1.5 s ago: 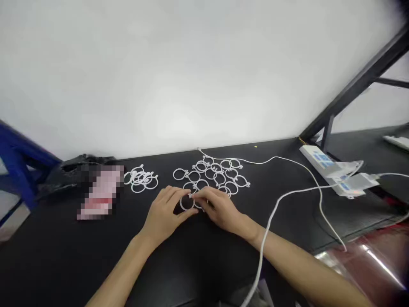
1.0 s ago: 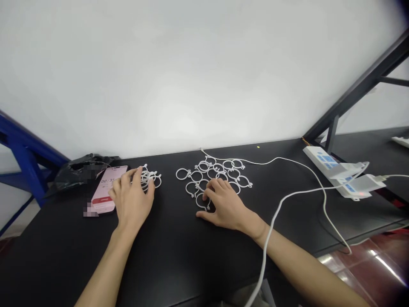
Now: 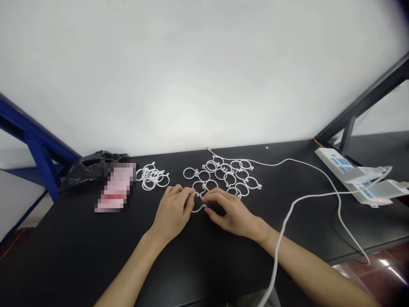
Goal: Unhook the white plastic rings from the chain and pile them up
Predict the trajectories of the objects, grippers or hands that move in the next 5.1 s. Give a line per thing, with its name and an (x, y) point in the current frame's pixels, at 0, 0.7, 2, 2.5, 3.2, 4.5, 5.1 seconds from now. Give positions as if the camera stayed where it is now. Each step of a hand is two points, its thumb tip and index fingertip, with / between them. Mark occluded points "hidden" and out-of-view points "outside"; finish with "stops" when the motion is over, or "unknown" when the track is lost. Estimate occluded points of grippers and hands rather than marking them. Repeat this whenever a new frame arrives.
white plastic ring: (199, 187) (199, 187) (198, 190) (194, 194) (202, 201) (171, 172) (171, 172)
white plastic ring: hidden hidden hidden hidden (216, 183) (212, 185) (205, 196)
left hand: (192, 194)/(195, 195) (206, 209)/(204, 191) (193, 196)/(200, 187) (199, 198)/(194, 202) (209, 210)/(204, 210) (195, 195)/(199, 191) (203, 206)/(208, 185)
right hand: (208, 211)/(202, 202) (210, 200)/(203, 198) (209, 197)/(205, 187) (214, 189)/(213, 183) (208, 197)/(206, 197) (212, 192)/(211, 193) (205, 206)/(207, 204)

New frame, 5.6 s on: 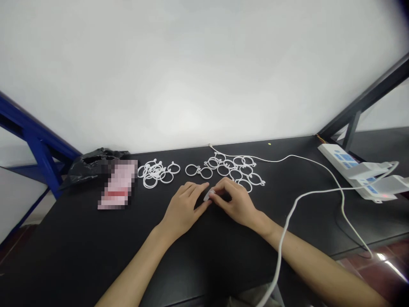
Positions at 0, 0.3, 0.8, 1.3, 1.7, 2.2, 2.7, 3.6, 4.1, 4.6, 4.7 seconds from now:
white plastic ring: (208, 195) (205, 198) (206, 196) (207, 199) (208, 199) (175, 173) (171, 168) hidden hidden hidden hidden
white plastic ring: (206, 173) (206, 173) (206, 173) (206, 173) (206, 173) (206, 173) (206, 174) (203, 183) (207, 192) (153, 170) (154, 168)
left hand: (208, 199)/(210, 186) (201, 193)/(206, 191) (211, 204)/(210, 183) (213, 206)/(212, 188) (214, 207)/(212, 190) (182, 174)/(174, 165) (182, 176)/(181, 168) (205, 193)/(207, 194) (211, 199)/(211, 200) (160, 169)/(164, 167) (159, 171)/(164, 166)
right hand: (212, 195)/(214, 194) (211, 197)/(208, 189) (214, 194)/(209, 193) (211, 196)/(213, 197) (212, 194)/(214, 198) (210, 189)/(208, 180) (209, 189)/(205, 184) (210, 190)/(209, 179) (214, 188)/(210, 191) (214, 183)/(212, 181) (213, 185)/(212, 183)

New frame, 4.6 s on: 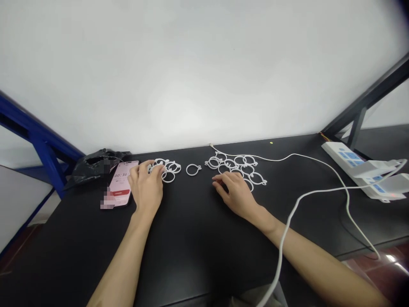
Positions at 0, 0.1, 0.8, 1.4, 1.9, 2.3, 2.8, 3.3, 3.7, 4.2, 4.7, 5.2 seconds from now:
white plastic ring: (192, 170) (192, 170) (192, 170) (199, 182) (211, 193) (212, 209) (182, 205) (159, 187) hidden hidden hidden hidden
white plastic ring: hidden hidden hidden hidden hidden (241, 192) (241, 192) (241, 196) (229, 204) (213, 216) (211, 218) (205, 233)
left hand: (161, 169)/(165, 167) (160, 171)/(165, 166) (189, 181)/(192, 178) (197, 187)/(198, 188) (210, 201)/(212, 200) (213, 212)/(210, 216) (186, 212)/(185, 209) (161, 193)/(163, 181) (199, 228)/(201, 221) (212, 232)/(212, 229) (213, 234)/(213, 232) (204, 227)/(207, 229)
right hand: (215, 183)/(213, 181) (214, 184)/(213, 182) (217, 185)/(217, 181) (214, 189)/(214, 179) (215, 190)/(213, 191) (212, 202)/(209, 203) (219, 224)/(218, 216) (247, 208)/(246, 198) (227, 219)/(235, 211) (224, 222)/(217, 216) (221, 224)/(220, 220) (216, 247)/(215, 233)

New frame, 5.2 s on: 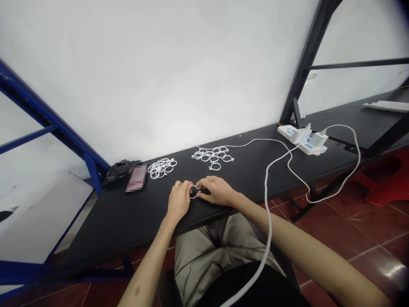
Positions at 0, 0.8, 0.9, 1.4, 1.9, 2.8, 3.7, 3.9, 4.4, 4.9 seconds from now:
white plastic ring: (193, 192) (195, 188) (195, 188) (196, 188) (197, 189) (197, 189) (162, 166) hidden hidden hidden
white plastic ring: (215, 166) (215, 166) (215, 166) (215, 166) (215, 166) (215, 166) (215, 166) (214, 167) (205, 175) (198, 185)
left hand: (190, 185)/(194, 189) (198, 192)/(197, 182) (199, 192)/(198, 182) (199, 191)/(199, 182) (200, 192)/(200, 183) (200, 192)/(200, 185) (173, 171)/(164, 161) (179, 178)/(180, 178) (186, 181)/(186, 181) (202, 189)/(197, 175)
right hand: (198, 194)/(197, 188) (202, 185)/(200, 183) (202, 185)/(200, 184) (201, 184)/(198, 182) (201, 184)/(198, 183) (204, 183)/(201, 185) (203, 182)/(202, 184) (206, 176)/(206, 177) (206, 178)/(206, 179) (201, 183)/(200, 182)

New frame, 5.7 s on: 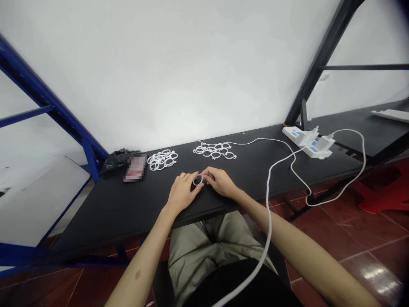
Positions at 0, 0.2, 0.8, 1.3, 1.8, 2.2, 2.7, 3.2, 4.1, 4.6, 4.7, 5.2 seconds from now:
white plastic ring: (198, 180) (198, 179) (164, 159) hidden hidden hidden hidden hidden hidden hidden hidden hidden
white plastic ring: (216, 155) (216, 155) (216, 155) (216, 155) (211, 159) (196, 176) (194, 180) (193, 181) (163, 159) hidden hidden hidden
white plastic ring: (229, 155) (229, 155) (229, 155) (229, 155) (229, 155) (229, 155) (229, 155) (229, 155) (229, 155) (229, 155) (230, 155) (216, 161)
left hand: (201, 184)/(199, 174) (200, 183)/(199, 175) (172, 161)/(163, 154) (175, 177)/(175, 174) (175, 177)/(175, 175) (193, 181)/(192, 173) (197, 184)/(195, 174) (196, 184)/(194, 176) (175, 163)/(170, 154) (176, 176)/(177, 174) stops
right hand: (204, 176)/(201, 177) (204, 176)/(200, 175) (205, 175)/(203, 174) (206, 173)/(204, 175) (209, 165)/(210, 160) (202, 177)/(197, 176) (202, 180)/(194, 176) (201, 179)/(197, 177) (203, 176)/(201, 174) (209, 169)/(210, 169) (215, 163)/(216, 160) (219, 165)/(217, 165)

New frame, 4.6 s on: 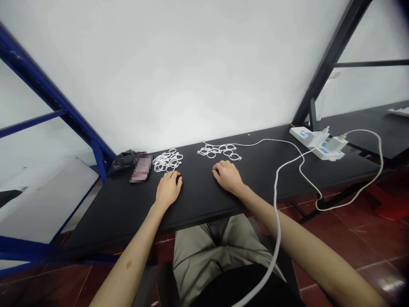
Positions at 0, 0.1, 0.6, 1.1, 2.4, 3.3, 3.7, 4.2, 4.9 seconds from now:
white plastic ring: (235, 157) (234, 156) (221, 162) (211, 167) (213, 167) (214, 167) (214, 168) (205, 180) (164, 160)
left hand: (180, 177)/(181, 175) (180, 177)/(182, 175) (180, 177)/(181, 176) (180, 177)/(181, 176) (180, 177)/(181, 176) (180, 177)/(182, 176) (180, 177)/(181, 176) (208, 183)/(205, 174) (171, 163)/(167, 155)
right hand: (214, 170)/(214, 170) (219, 165)/(221, 162) (223, 166)/(221, 166) (217, 170)/(214, 171) (218, 167)/(218, 165) (221, 167)/(219, 166) (220, 168)/(218, 168) (213, 178)/(211, 177) (220, 167)/(221, 164)

